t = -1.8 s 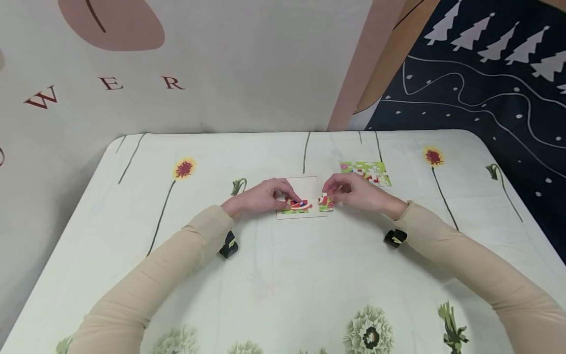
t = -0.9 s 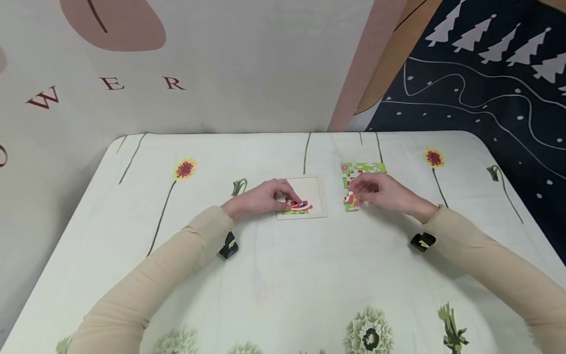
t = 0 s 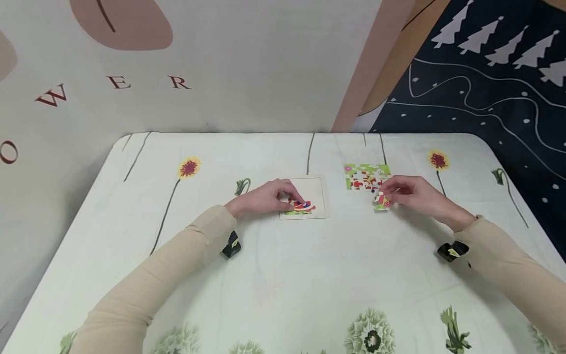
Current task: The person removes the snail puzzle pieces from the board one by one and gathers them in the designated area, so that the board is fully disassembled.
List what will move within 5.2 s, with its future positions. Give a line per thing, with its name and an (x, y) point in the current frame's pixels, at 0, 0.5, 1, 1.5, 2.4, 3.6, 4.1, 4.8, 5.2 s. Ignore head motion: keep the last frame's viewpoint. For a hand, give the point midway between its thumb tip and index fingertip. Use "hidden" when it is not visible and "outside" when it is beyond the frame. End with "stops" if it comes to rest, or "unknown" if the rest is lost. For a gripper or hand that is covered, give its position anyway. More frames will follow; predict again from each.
red, white and green corner puzzle piece: (380, 203) (391, 200) (393, 197) (393, 198) hidden (394, 199) stops
right hand: (377, 194) (386, 191) (388, 190) (388, 188) (365, 191) (322, 196) (308, 199) (305, 203) (305, 202)

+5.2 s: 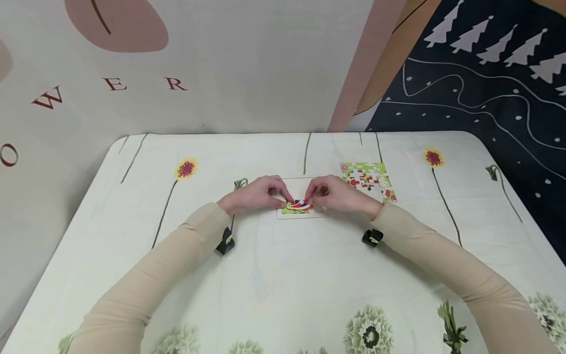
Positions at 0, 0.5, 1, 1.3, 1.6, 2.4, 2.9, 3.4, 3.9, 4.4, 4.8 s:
puzzle piece with red, white and blue stripes: (301, 206) (302, 206) (308, 204) (313, 203) (321, 201) (339, 196) (351, 195) (362, 192) (372, 195) stops
right hand: (302, 201) (300, 201) (307, 198) (313, 197) (321, 195) (338, 191) (350, 189) (361, 186) (371, 188) stops

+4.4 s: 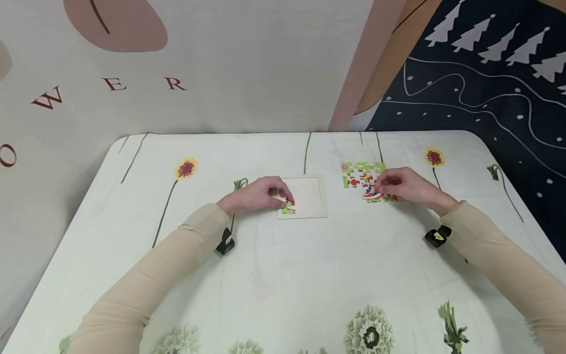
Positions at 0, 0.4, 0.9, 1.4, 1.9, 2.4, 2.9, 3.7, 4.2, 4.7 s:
left hand: (281, 204) (281, 203) (281, 203) (278, 201) (273, 192) stops
right hand: (370, 188) (369, 189) (368, 188) (358, 191) (339, 191) (319, 191) (305, 197) (290, 207) (287, 206) (284, 204)

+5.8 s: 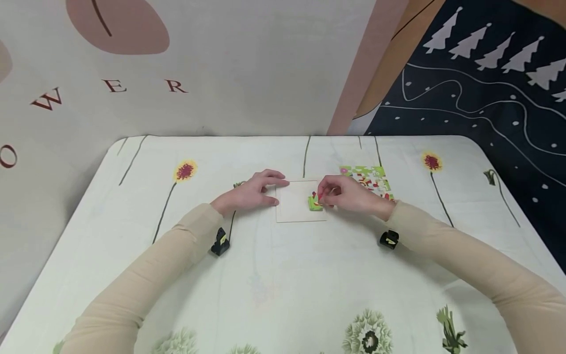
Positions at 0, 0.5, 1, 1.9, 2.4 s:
mostly green corner puzzle piece: (315, 203) (331, 200) (342, 198) (352, 200) (352, 200)
right hand: (312, 199) (328, 197) (339, 195) (348, 196) (348, 196)

